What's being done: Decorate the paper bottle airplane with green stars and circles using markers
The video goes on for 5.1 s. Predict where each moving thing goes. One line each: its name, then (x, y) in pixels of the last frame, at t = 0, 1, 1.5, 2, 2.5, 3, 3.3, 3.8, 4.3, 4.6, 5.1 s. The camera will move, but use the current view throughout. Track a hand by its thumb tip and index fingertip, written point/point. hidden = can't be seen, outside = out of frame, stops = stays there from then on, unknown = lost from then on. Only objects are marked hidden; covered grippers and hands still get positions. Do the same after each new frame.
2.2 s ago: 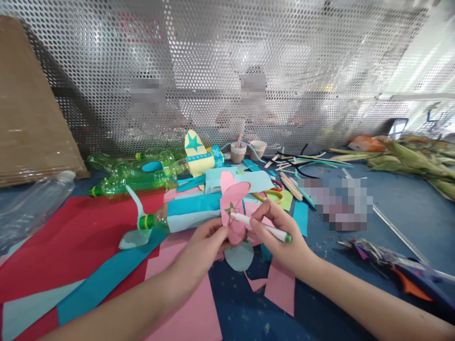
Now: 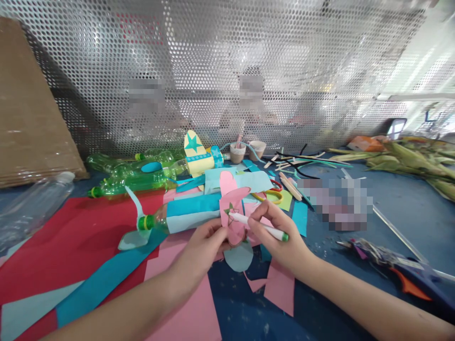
white marker with green end: (259, 226) (261, 227) (274, 218) (272, 225) stops
right hand: (251, 221)/(257, 230) (253, 220)/(259, 228) (269, 204)/(267, 218) (259, 216)/(267, 226) (257, 215)/(265, 225) (257, 214)/(265, 223) (256, 214)/(264, 223) (256, 213)/(267, 223) stops

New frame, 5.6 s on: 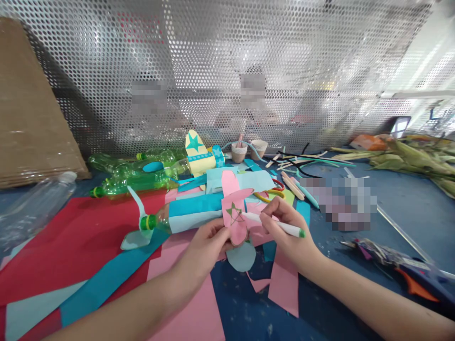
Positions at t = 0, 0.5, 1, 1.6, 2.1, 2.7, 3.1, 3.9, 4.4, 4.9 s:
right hand: (262, 213)/(270, 222) (262, 215)/(270, 223) (261, 213)/(269, 222) (260, 212)/(270, 222) (258, 212)/(266, 222) (259, 214)/(268, 223) (259, 213)/(269, 223) (260, 217)/(267, 227) (253, 218)/(259, 224) (253, 217)/(260, 225)

